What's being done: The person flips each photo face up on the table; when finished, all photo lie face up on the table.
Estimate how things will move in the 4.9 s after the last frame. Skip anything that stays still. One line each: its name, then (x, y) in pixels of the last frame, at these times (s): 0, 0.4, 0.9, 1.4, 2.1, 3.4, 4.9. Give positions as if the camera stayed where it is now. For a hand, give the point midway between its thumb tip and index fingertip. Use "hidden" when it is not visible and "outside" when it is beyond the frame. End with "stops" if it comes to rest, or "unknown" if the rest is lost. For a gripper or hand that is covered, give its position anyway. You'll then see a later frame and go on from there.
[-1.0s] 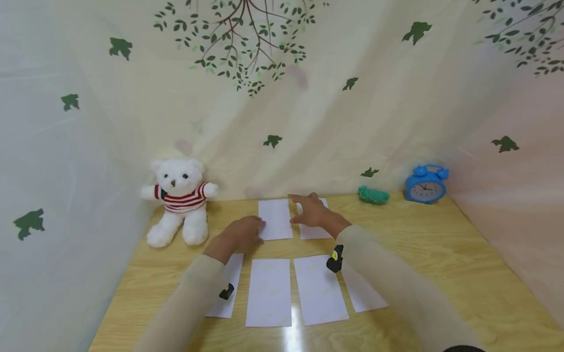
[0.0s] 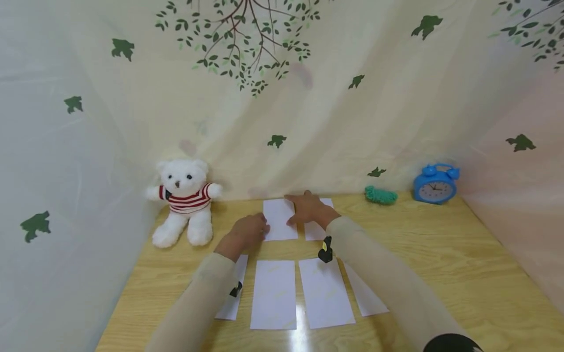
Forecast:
left hand: (266, 234) (266, 235) (283, 230) (273, 218) (263, 234) (306, 229) (324, 228)
right hand: (287, 208) (286, 197) (292, 192) (286, 191) (277, 225) (333, 203) (330, 196)

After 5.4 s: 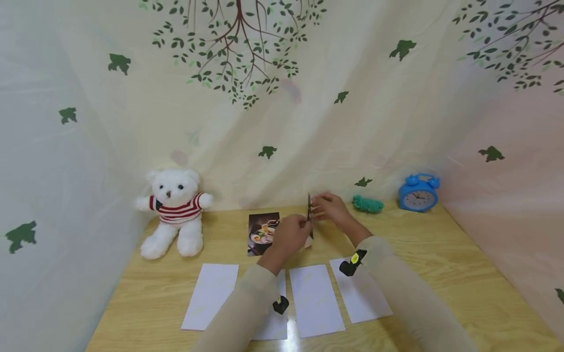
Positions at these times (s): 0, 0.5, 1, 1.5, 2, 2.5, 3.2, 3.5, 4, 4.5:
steak plate photo: (309, 216) (312, 227) stops
pink sky silhouettes photo: (210, 296) (210, 296) (210, 296) (210, 296) (210, 296) (210, 296) (215, 291) (216, 287) (218, 287) (211, 299)
left hand: (312, 225) (303, 235) (300, 243) (261, 253) (207, 295) (202, 308) (214, 298) (225, 285) (207, 283) (198, 299)
right hand: (313, 199) (310, 224) (310, 227) (286, 234) (252, 266) (240, 269) (232, 259) (231, 251) (226, 266) (223, 291)

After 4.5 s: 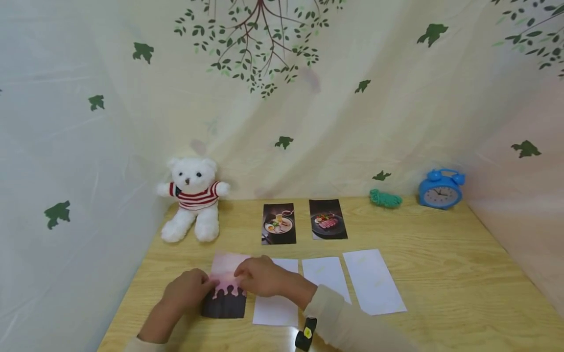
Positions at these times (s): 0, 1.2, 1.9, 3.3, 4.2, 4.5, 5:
left hand: (213, 285) (262, 295) (263, 295) (260, 282) (314, 289) (314, 295) (326, 279)
right hand: (238, 279) (292, 270) (291, 266) (276, 267) (334, 264) (334, 259) (329, 240)

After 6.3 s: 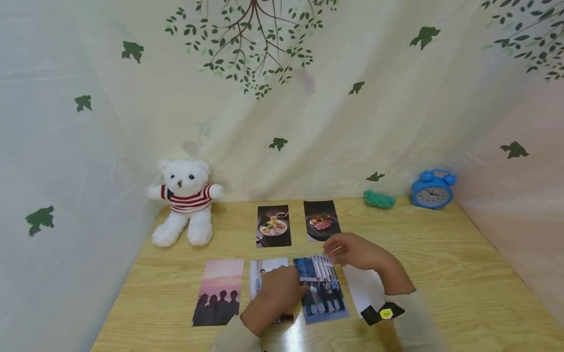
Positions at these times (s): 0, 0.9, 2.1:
left hand: (301, 289) (364, 305) unknown
right hand: (332, 257) (376, 258) unknown

